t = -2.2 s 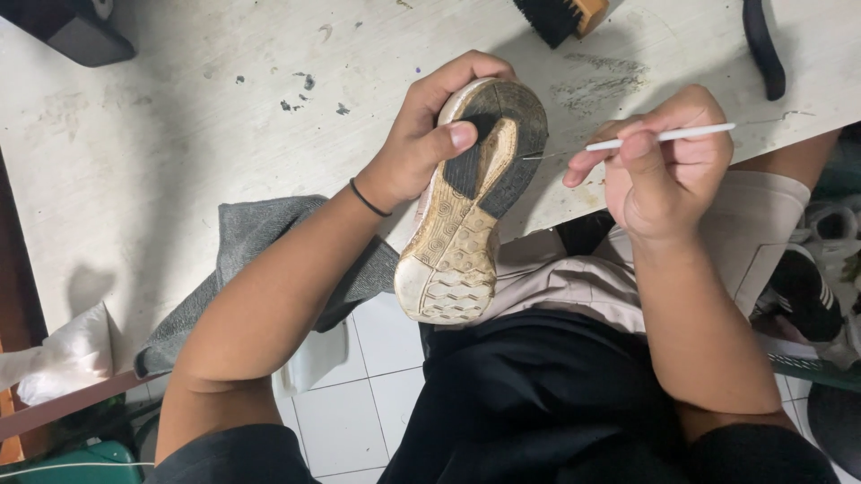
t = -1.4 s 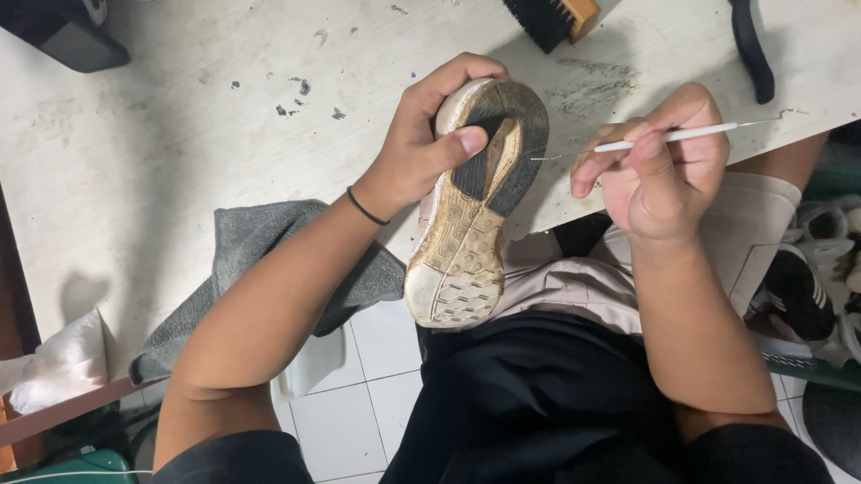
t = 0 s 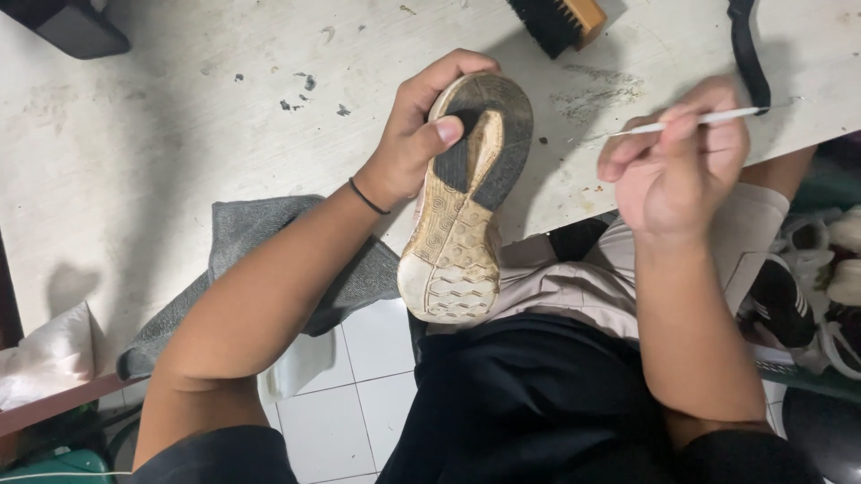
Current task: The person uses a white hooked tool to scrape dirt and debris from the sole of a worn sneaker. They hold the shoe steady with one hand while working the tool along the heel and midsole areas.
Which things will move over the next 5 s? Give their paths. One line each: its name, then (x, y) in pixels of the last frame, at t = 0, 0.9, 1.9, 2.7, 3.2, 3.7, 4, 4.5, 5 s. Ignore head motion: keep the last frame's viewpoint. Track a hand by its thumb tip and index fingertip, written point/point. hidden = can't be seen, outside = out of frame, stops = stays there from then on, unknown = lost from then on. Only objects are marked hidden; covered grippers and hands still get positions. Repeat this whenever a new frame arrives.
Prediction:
worn sneaker with tan and black sole: (465, 199) (488, 206) (490, 206) (468, 204) (479, 200) (488, 200) (491, 200) (492, 201) (488, 213)
white double-ended hooked pick: (689, 121) (691, 124) (684, 134) (699, 141) (684, 251) (654, 253) (642, 256) (655, 252) (722, 191)
left hand: (462, 123)/(499, 81) (512, 127)/(519, 95) (512, 129)/(522, 95) (441, 148)/(506, 97) (460, 155)/(511, 94) (484, 146)/(516, 94) (489, 147)/(517, 94) (494, 152)/(519, 94) (486, 174)/(539, 120)
right hand: (679, 114)/(665, 127) (670, 118)/(655, 127) (664, 135)/(659, 133) (683, 143)/(671, 140) (645, 255)/(635, 237) (620, 226)/(611, 224) (610, 225)/(604, 226) (622, 233)/(613, 226) (703, 193)/(670, 184)

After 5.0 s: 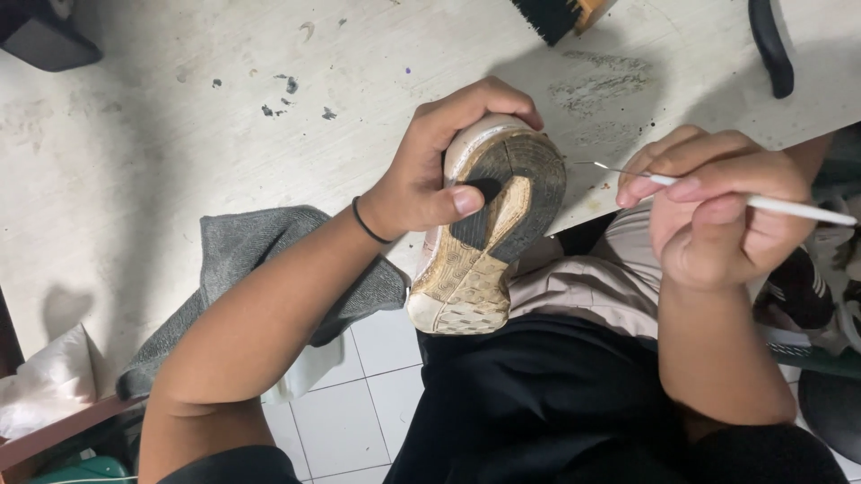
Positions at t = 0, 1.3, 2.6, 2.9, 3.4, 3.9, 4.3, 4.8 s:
worn sneaker with tan and black sole: (482, 231) (481, 242) (471, 247) stops
white double-ended hooked pick: (740, 198) (702, 132) (750, 123) (710, 146) (706, 148) (707, 139) (710, 141) (712, 132)
left hand: (477, 194)/(534, 125) (521, 164)/(542, 132) (515, 175)/(545, 145) (524, 176)/(547, 147) stops
right hand: (719, 202)/(681, 188) (674, 140)/(666, 142) (720, 124)/(713, 131) (682, 155)/(673, 156) (672, 157)/(665, 161) (669, 148)/(664, 151) (676, 148)/(670, 156) (680, 138)/(672, 145)

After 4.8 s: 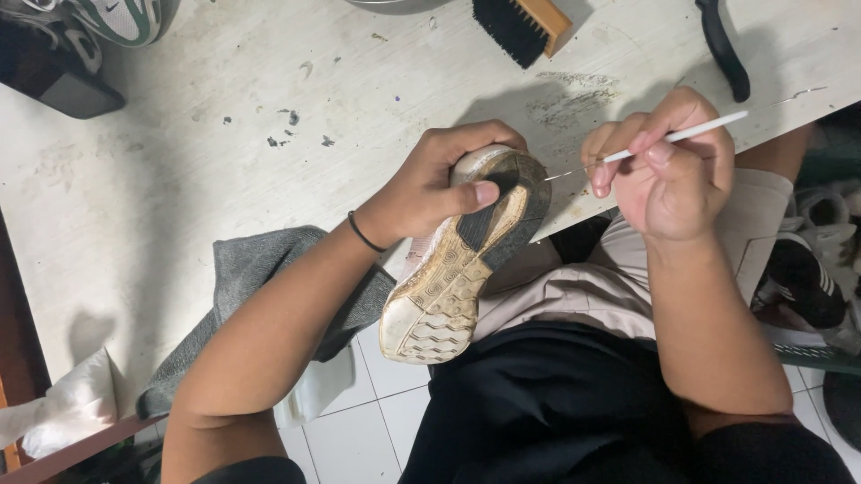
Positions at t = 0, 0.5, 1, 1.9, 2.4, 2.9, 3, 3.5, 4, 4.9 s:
white double-ended hooked pick: (674, 136) (670, 139) (671, 139) (690, 130) (672, 140) (649, 153) (650, 153) (654, 146) (661, 147) (681, 128)
right hand: (646, 143)/(640, 150) (641, 150)/(637, 153) (641, 148)/(635, 153) (664, 139)/(658, 140) (648, 147)/(640, 155) (615, 170)/(588, 176) (617, 172)/(591, 176) (629, 159)/(606, 166) (632, 159)/(616, 170) (646, 136)/(631, 151)

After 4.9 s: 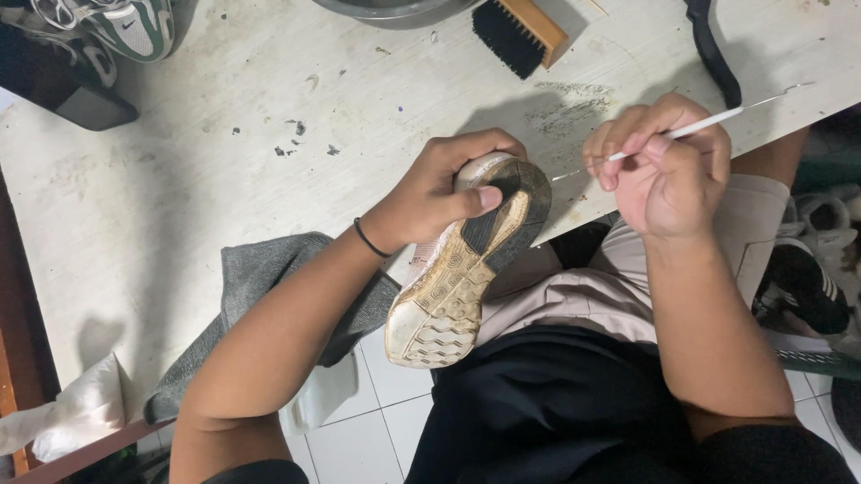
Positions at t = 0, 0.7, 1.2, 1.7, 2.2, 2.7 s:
white double-ended hooked pick: (674, 134) (664, 136) (649, 148) (652, 148) (665, 122) (680, 116)
left hand: (506, 190)/(527, 162) (506, 192)/(527, 166) (504, 191)/(526, 160) (510, 187)/(526, 165) (523, 188)/(537, 166) (509, 189)/(527, 167)
right hand: (641, 143)/(627, 157) (632, 140)/(621, 152) (623, 151)/(603, 157) (628, 148)/(604, 154) (648, 128)/(613, 133) (654, 125)/(638, 125)

